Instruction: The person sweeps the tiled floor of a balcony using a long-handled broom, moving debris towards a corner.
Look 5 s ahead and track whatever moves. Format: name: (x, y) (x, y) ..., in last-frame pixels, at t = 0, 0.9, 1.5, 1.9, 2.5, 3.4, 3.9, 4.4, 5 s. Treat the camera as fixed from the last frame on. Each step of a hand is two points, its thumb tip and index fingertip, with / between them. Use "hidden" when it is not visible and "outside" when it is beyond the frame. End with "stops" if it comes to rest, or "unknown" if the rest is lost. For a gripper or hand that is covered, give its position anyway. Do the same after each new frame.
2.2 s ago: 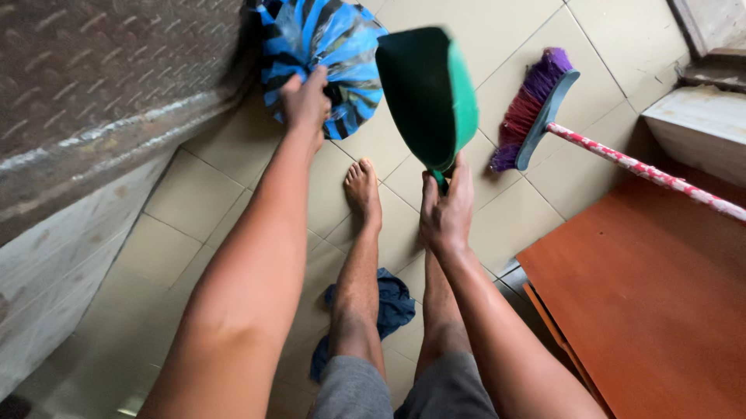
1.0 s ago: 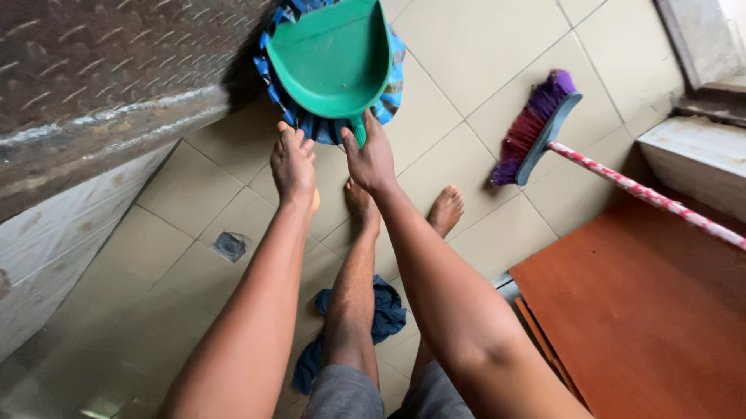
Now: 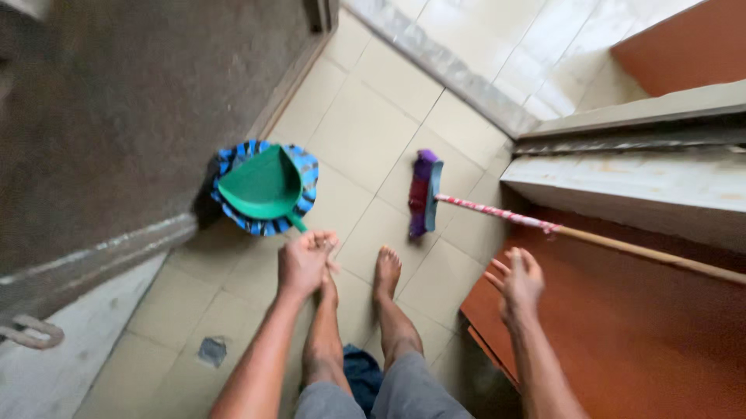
long-handled broom with purple bristles: (490, 211) (564, 185) outside outside outside outside outside outside outside
right hand: (515, 247)/(519, 244) (542, 180)/(545, 162) outside outside outside outside outside outside outside

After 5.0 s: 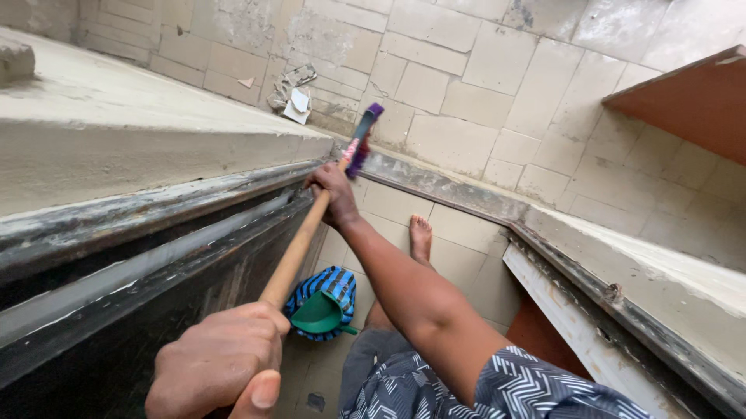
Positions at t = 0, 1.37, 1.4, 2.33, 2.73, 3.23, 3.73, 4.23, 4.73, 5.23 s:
long-handled broom with purple bristles: (343, 164) (347, 177) (348, 182) (357, 168) (431, 105) (586, 147) (736, 103) outside outside outside
left hand: (283, 368)/(256, 393) (245, 411)/(221, 410) outside unknown
right hand: (316, 189)/(310, 186) (305, 203)/(301, 199) (302, 207)/(299, 203) (320, 188)/(318, 185) (367, 142)/(367, 133) (466, 140)/(474, 150) (591, 83)/(593, 93) (738, 103)/outside outside outside

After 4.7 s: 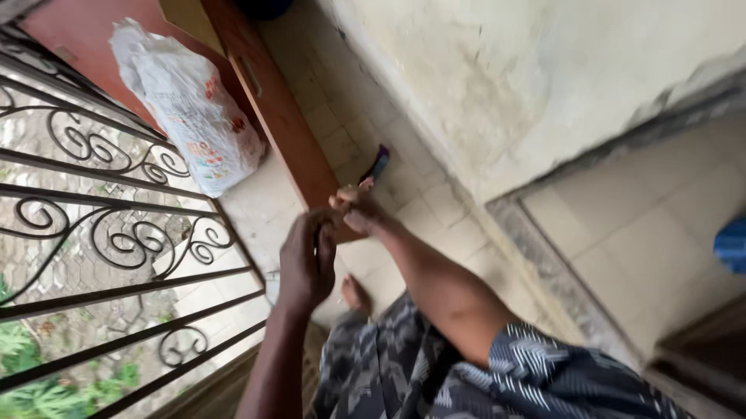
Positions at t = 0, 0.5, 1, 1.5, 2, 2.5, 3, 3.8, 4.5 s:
long-handled broom with purple bristles: (364, 186) (405, 263) (439, 334) (281, 142) outside (270, 37) (320, 142) (304, 44) (331, 168)
left hand: (325, 225)/(331, 214) (297, 211)/(318, 218) (353, 283)/(367, 294) (254, 231)/(277, 226) (190, 5)/(203, 5) outside (222, 33)/(237, 33) outside (234, 60)/(246, 62)
right hand: (333, 203)/(344, 206) (358, 234)/(365, 246) (399, 298)/(403, 308) (291, 159)/(298, 171) (234, 24)/(239, 34) (244, 33)/(248, 47) (295, 139)/(297, 148) (284, 40)/(282, 48) (313, 158)/(314, 159)

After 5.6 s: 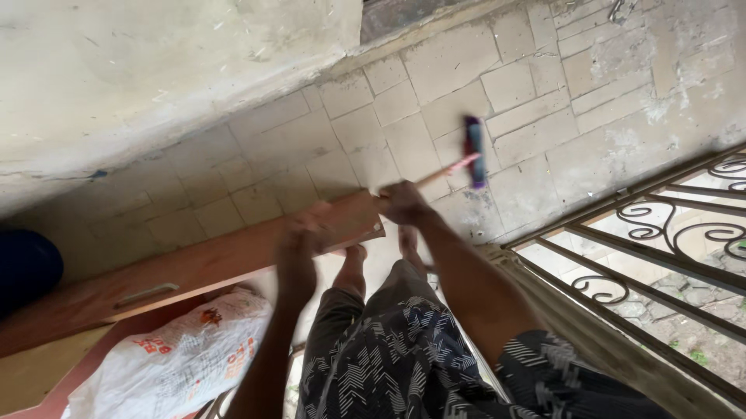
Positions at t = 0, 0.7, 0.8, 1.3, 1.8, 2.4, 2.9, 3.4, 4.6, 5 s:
long-handled broom with purple bristles: (429, 179) (130, 206) (137, 194) (155, 146) (329, 50) outside outside outside outside outside
left hand: (293, 222)/(309, 208) outside outside outside outside outside outside outside outside outside
right hand: (369, 196)/(377, 200) (116, 247)/(134, 248) (112, 234)/(133, 237) (178, 149)/(191, 154) (311, 82)/(315, 86) outside outside outside outside outside

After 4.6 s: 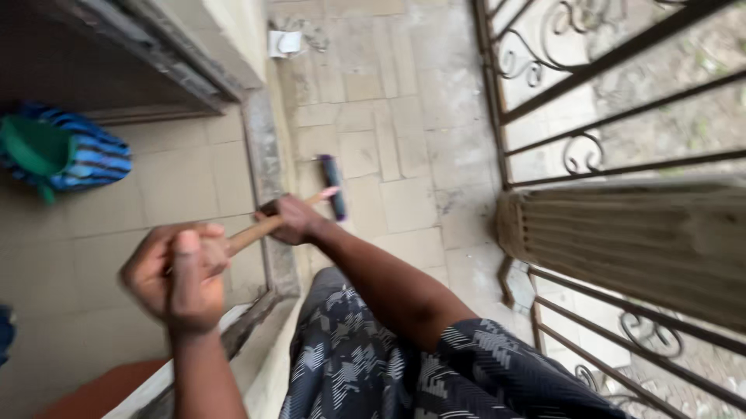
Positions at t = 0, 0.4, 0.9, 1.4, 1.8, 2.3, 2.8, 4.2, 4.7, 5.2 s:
long-handled broom with purple bristles: (310, 201) (375, 168) (262, 114) (282, 51) (336, 74) outside (311, 35) (294, 70) (376, 88) (233, 1)
left hand: (183, 235)/(212, 235) (253, 195)/(273, 201) (109, 103)/(153, 132) (51, 8)/(117, 57) (183, 59)/(211, 81) outside (164, 0)/(188, 27) (89, 18)/(128, 49) (242, 90)/(268, 111) outside
right hand: (260, 217)/(269, 223) (329, 197)/(344, 205) (221, 157)/(236, 169) (225, 107)/(238, 122) (294, 132)/(297, 130) (201, 53)/(213, 65) (277, 87)/(289, 99) (240, 113)/(252, 124) (332, 140)/(341, 141) (208, 61)/(215, 63)

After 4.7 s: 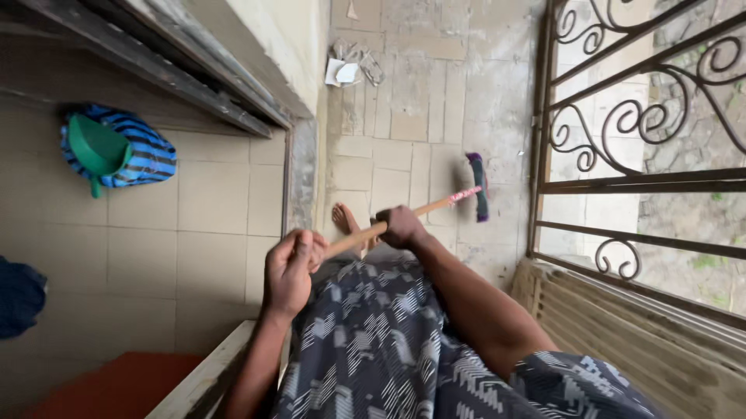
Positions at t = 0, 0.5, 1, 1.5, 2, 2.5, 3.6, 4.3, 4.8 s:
long-handled broom with purple bristles: (427, 208) (310, 123) (386, 119) (306, 41) (465, 63) (384, 52) (352, 37) (469, 65) (373, 26)
left hand: (305, 234)/(324, 248) (204, 69)/(229, 97) (236, 84)/(258, 106) outside (326, 33)/(340, 56) outside/(255, 0) outside (347, 18)/(360, 42) outside
right hand: (372, 226)/(380, 227) (273, 146)/(278, 145) (333, 144)/(345, 152) (256, 90)/(260, 95) (395, 107)/(404, 112) (314, 97)/(316, 99) (291, 91)/(294, 97) (401, 105)/(407, 109) (300, 67)/(305, 88)

